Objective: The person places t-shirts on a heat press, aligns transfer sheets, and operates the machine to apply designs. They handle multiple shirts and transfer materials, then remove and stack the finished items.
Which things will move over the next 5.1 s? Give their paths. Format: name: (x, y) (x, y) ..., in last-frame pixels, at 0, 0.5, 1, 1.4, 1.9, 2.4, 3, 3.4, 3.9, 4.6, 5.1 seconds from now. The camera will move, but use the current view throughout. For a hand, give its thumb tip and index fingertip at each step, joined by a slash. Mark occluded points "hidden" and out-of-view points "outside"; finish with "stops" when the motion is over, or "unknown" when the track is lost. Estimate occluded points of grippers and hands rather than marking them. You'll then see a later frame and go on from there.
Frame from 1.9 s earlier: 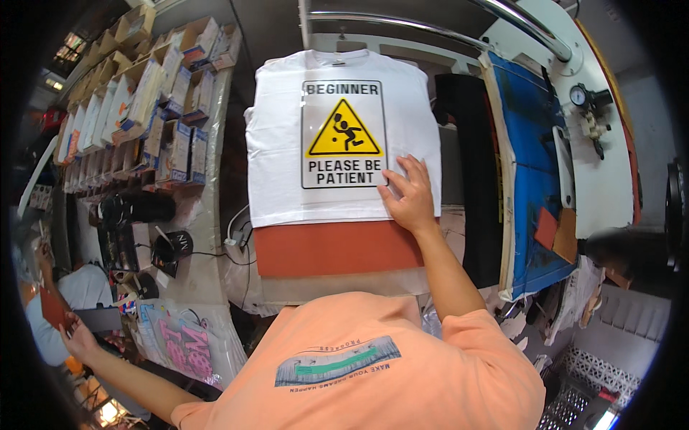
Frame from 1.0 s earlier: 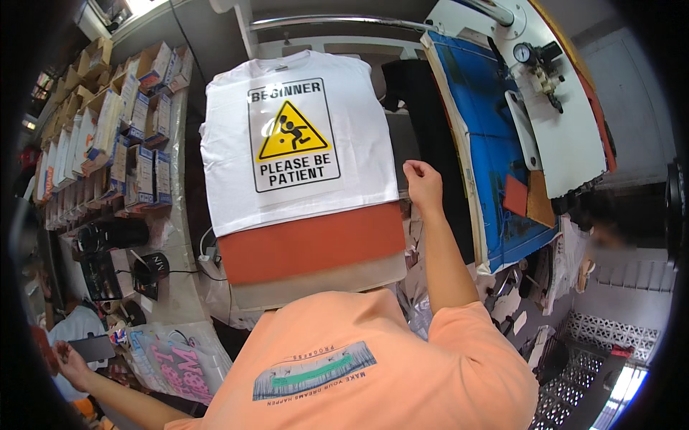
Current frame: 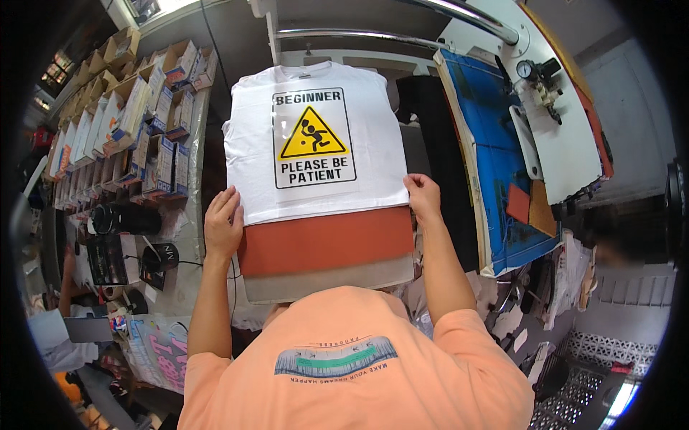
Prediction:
sliding heat press head with blue platen: (522, 145) (522, 145) (522, 145) (522, 145) (522, 145) (522, 145) (522, 145) (522, 145) (520, 142) (450, 134) (330, 199)
left hand: (239, 208)/(238, 195) (274, 186)/(278, 175) (283, 195)/(283, 181) (283, 195)/(282, 181) (281, 195)/(281, 182) (282, 190)/(281, 177) (284, 186)/(283, 176) (281, 187)/(281, 177) (283, 181)/(281, 173) outside outside
right hand: (406, 179)/(407, 180) (357, 172)/(361, 158) (346, 187)/(349, 168) (346, 188)/(349, 170) (343, 188)/(348, 170) (345, 179)/(349, 161) (344, 177)/(348, 163) (424, 149)/(432, 141) (550, 195)/(557, 209) (477, 225)/(545, 211) (347, 277)/(449, 230)

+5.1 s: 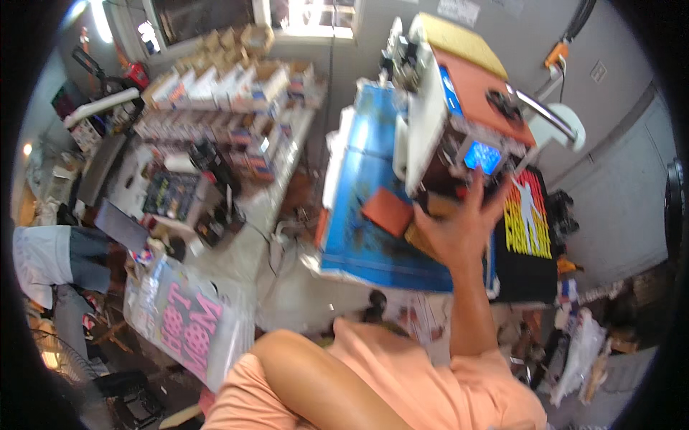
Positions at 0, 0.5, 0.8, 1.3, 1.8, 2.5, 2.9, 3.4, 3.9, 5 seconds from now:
sliding heat press head with blue platen: (425, 161) (432, 195) stops
black Pickleball t-shirt: (527, 226) (527, 226) (516, 229) (545, 265) hidden outside stops
clear transfer backing film: hidden outside outside outside outside outside outside outside outside (387, 343)
left hand: outside (540, 333)/(531, 333) (482, 287)/(474, 288) (516, 338)/(517, 331) unknown
right hand: (424, 208)/(481, 165) (553, 250)/(555, 247) (549, 282)/(552, 285) (610, 210)/(601, 193) unknown

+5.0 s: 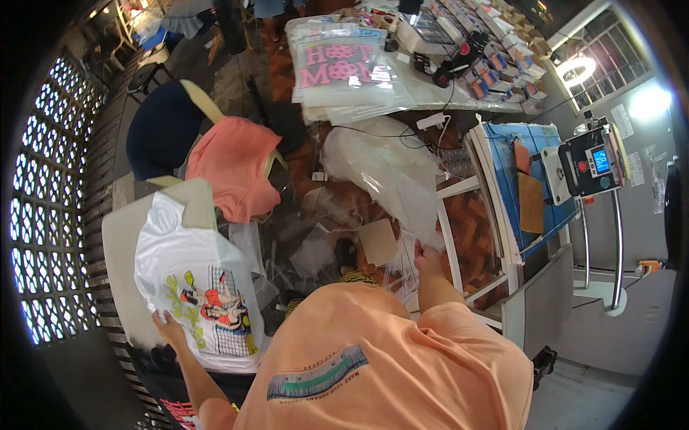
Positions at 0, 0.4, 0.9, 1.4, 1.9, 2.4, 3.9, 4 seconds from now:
sliding heat press head with blue platen: (554, 177) (554, 177) (554, 177) (554, 177) (554, 177) (554, 177) (575, 191) (572, 183)
white Pickle Girls t-shirt: (202, 296) (299, 255) (418, 287) (499, 329) (567, 331) (517, 307) (531, 311) (531, 311)
left hand: (165, 311)/(157, 308) (324, 316)/(331, 305) (357, 287)/(364, 279) (505, 270)/(504, 266) (596, 243)/(596, 237) (564, 225)/(563, 224) (569, 203)/(570, 190) (565, 191)/(566, 174)
right hand: (426, 239)/(428, 234) (361, 236)/(349, 206) (470, 319)/(469, 314) (507, 381)/(508, 379) (582, 366)/(580, 367) (563, 326)/(559, 328) (469, 388)/(472, 391) (460, 388)/(463, 391)

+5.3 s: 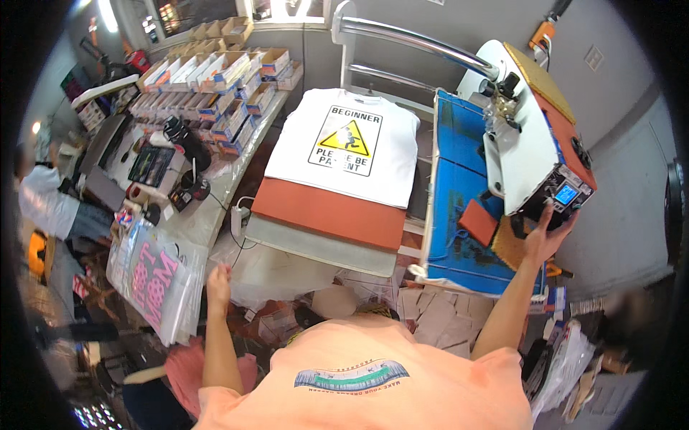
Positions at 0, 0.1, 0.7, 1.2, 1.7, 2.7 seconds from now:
white t-shirt with Beginner design: (344, 145) (344, 145) (345, 143) (340, 143) (230, 271) outside
Beginner warning sign transfer sheet: (344, 141) (344, 141) (344, 141) (344, 142) (250, 232) outside
sliding heat press head with blue platen: (504, 172) (510, 177) (516, 189) (502, 175) (502, 175) hidden
left hand: (221, 261)/(230, 264) (227, 265)/(235, 270) (270, 170)/(267, 177) (273, 138)/(273, 147) (139, 349)/(143, 330) outside
right hand: (552, 206)/(577, 210) (565, 211)/(582, 213) (577, 221)/(590, 223) (399, 206)/(400, 201) (286, 217)/(271, 223) (254, 362)/(249, 357)

